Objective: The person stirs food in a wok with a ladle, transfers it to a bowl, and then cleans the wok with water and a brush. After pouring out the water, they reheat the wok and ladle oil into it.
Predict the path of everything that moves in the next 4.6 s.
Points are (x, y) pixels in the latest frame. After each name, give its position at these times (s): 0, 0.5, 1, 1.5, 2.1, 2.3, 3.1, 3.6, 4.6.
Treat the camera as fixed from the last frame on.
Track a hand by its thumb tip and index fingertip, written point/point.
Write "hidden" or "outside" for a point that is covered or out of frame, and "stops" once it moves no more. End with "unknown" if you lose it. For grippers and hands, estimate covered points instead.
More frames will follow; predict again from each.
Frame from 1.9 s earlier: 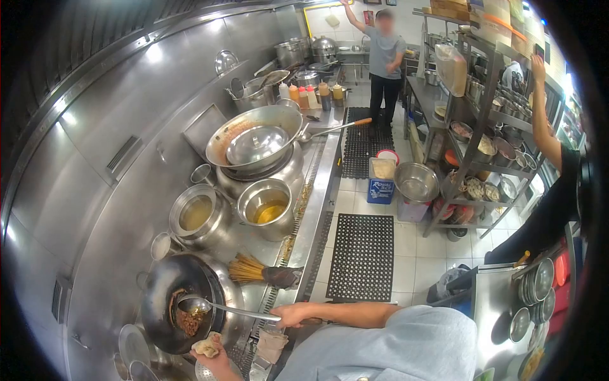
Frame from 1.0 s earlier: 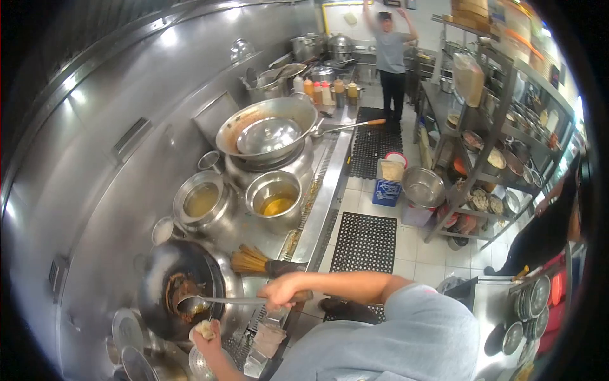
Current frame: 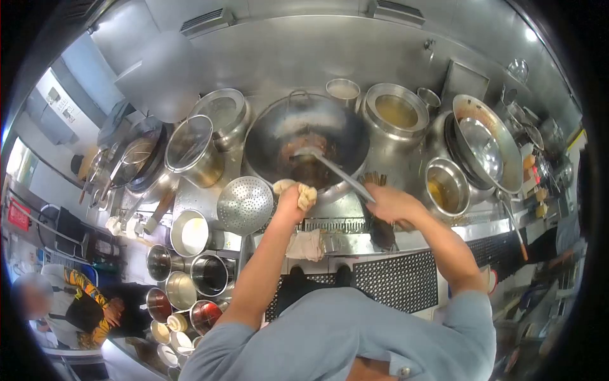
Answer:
black wok: (306, 143) (295, 137) (289, 144) (290, 141) (293, 144) (290, 146) (291, 149) (307, 164) (296, 146)
long steel ladle: (339, 171) (346, 184) (321, 185) (357, 190) (338, 187) (326, 183) (341, 174) (312, 184) (330, 184)
beige cloth: (300, 193) (286, 186) (287, 194) (279, 186) (283, 189) (287, 193) (279, 192) (289, 216) (263, 208)
stir-fried meat: (304, 150) (301, 138) (296, 151) (303, 139) (296, 141) (293, 154) (289, 149) (291, 147) (311, 147)
left hand: (300, 187)/(305, 188) (290, 177)/(292, 180) (289, 183)/(291, 188) (284, 179)/(283, 179) (286, 180)/(288, 182) (289, 183)/(291, 186) (282, 184)/(282, 189) (292, 208)/(295, 206) (271, 211)/(256, 195)
right hand: (371, 205)/(369, 191) (356, 241)/(365, 221) (351, 219)/(351, 201) (396, 240)/(388, 210) (366, 232)/(365, 206) (356, 218)/(350, 197) (354, 195)/(357, 199) (323, 197)/(324, 201) (344, 218)/(341, 212)

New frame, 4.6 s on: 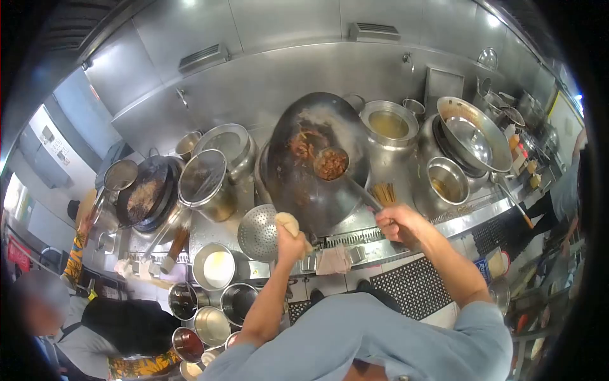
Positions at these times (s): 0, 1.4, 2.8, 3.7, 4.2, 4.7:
black wok: (318, 164) (309, 164) (442, 292) stops
long steel ladle: (360, 190) (360, 185) (444, 356) outside outside outside
beige cloth: (290, 229) (297, 217) (447, 288) (402, 362) (405, 339) (408, 338)
stir-fried meat: (330, 164) (331, 164) (469, 317) outside outside outside
left hand: (300, 230)/(281, 217) (306, 220)/(292, 216) (453, 279)/(457, 292) (394, 359)/(394, 356) (398, 339)/(396, 333) (401, 338)/(401, 333)
right hand: (378, 216)/(373, 213) (375, 202)/(369, 201) (406, 374)/(416, 364) outside outside outside

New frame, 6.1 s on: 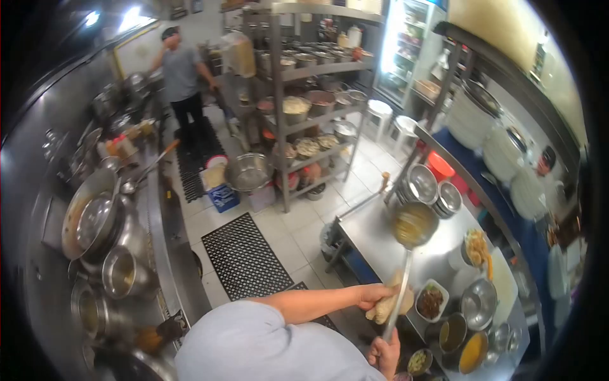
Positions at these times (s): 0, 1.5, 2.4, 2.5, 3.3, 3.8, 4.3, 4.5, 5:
black wok: (122, 367) (122, 367) (122, 367) (122, 367) outside outside outside stops
long steel ladle: (403, 281) (187, 319) (76, 297) (76, 301) (80, 345) (78, 299) (70, 321) (80, 347) (86, 337)
beige cloth: (393, 300) (201, 315) outside outside outside outside outside outside outside
left hand: (401, 286)/(409, 295) (199, 310)/(188, 307) outside outside outside outside outside outside outside
right hand: (379, 341)/(389, 323) (318, 151)/(307, 193) (104, 300)/(101, 296) (97, 303)/(95, 299) (89, 345)/(90, 346) (82, 297)/(84, 296) (71, 311)/(75, 318) (81, 329)/(85, 342) (111, 338)/(105, 332)

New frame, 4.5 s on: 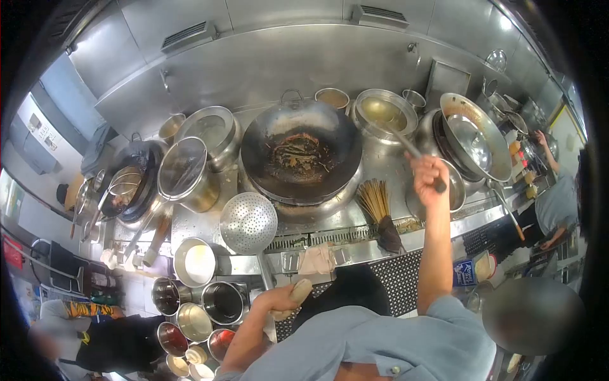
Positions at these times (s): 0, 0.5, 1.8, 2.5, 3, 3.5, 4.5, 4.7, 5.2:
long steel ladle: (402, 139) (399, 140) (356, 184) (323, 185) (327, 186) (323, 186) (309, 184) (311, 188) (321, 188)
beige cloth: (296, 296) (292, 251) (333, 208) (306, 217) (308, 215) (304, 216) (291, 213) (286, 217) (292, 212)
dark gray rag: (389, 235) (389, 235) (389, 235) (389, 235) (389, 235) (389, 235) (387, 227) (412, 226) (494, 230)
left hand: (300, 309)/(295, 287) (270, 246)/(295, 243) (322, 202)/(346, 198) (293, 207)/(319, 204) (296, 204)/(322, 200) (291, 205)/(316, 201) (279, 206)/(301, 201) (277, 208)/(298, 203) (286, 203)/(304, 201)
right hand: (429, 158)/(410, 153) (406, 185)/(406, 173) (373, 202)/(369, 204) (361, 279)/(362, 277) (358, 276)/(356, 272) (360, 275)/(358, 272) (382, 235)/(389, 218) (409, 231)/(413, 222) (507, 228)/(493, 205)

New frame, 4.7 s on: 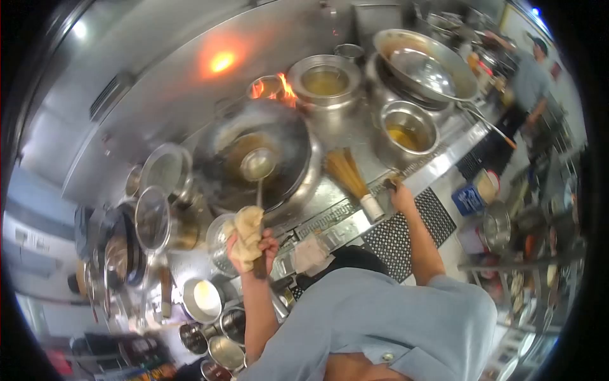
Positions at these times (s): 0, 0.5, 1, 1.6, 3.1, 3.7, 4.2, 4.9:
long steel ladle: (259, 197) (267, 194) (266, 209) (254, 196) (227, 253) (234, 261) (233, 252) (224, 265)
beige cloth: (246, 236) (248, 230) (248, 229) (249, 232) (272, 291) (264, 267) (268, 271) (258, 315)
bamboo wok brush: (351, 181) (351, 181) (351, 181) (353, 177) (261, 173) (240, 154) (247, 154) (264, 147)
dark gray rag: (392, 182) (480, 164) (466, 199) (366, 196) (278, 167) (250, 158) (256, 154) (271, 139)
left hand: (234, 233)/(253, 218) (238, 225)/(257, 214) (237, 224)/(259, 213) (236, 229)/(257, 213) (285, 298)/(263, 290) (277, 268)/(260, 270) (277, 271)/(266, 271) (260, 319)/(250, 300)
right hand: (390, 189)/(391, 178) (494, 160)/(468, 136) (501, 203)/(481, 174) (367, 209)/(371, 187) (292, 163)/(278, 161) (257, 167)/(250, 152) (265, 165)/(263, 155) (286, 138)/(283, 133)

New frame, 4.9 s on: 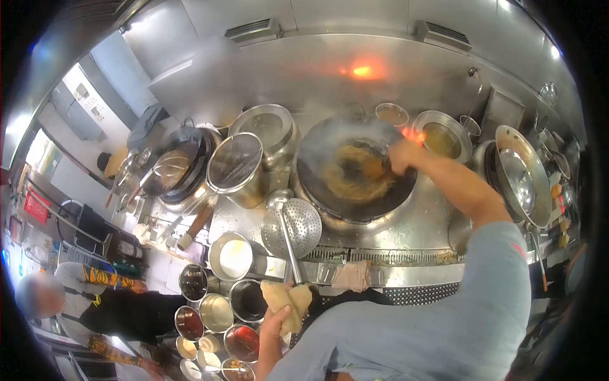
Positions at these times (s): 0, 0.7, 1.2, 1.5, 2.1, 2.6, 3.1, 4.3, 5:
long steel ladle: (288, 243) (272, 247) (268, 252) (270, 250) (275, 248) (265, 261) (269, 262) (284, 245) (284, 242)
beige cloth: (287, 303) (285, 299) (282, 308) (292, 299) (297, 294) (282, 306) (278, 311) (306, 289) (298, 292)
bamboo wok brush: (377, 167) (351, 184) (370, 180) (338, 179) (362, 156) (347, 200) (376, 183) (346, 170) (350, 172)
dark gray rag: (389, 165) (370, 186) (396, 174) (354, 183) (379, 155) (366, 201) hidden (350, 180) (361, 176)
left hand: (290, 308)/(287, 286) (281, 300)/(285, 286) (279, 306)/(288, 291) (297, 301)/(299, 286) (305, 297)/(301, 281) (285, 305)/(282, 288) (281, 307)/(279, 294) (309, 293)/(305, 280) (305, 295)/(296, 283)
right hand: (403, 172)/(401, 167) (379, 191)/(367, 175) (403, 185)/(390, 165) (364, 185)/(351, 173) (390, 171)/(385, 160) (375, 208)/(365, 185) (387, 190)/(383, 176) (361, 185)/(357, 173) (368, 188)/(366, 174)

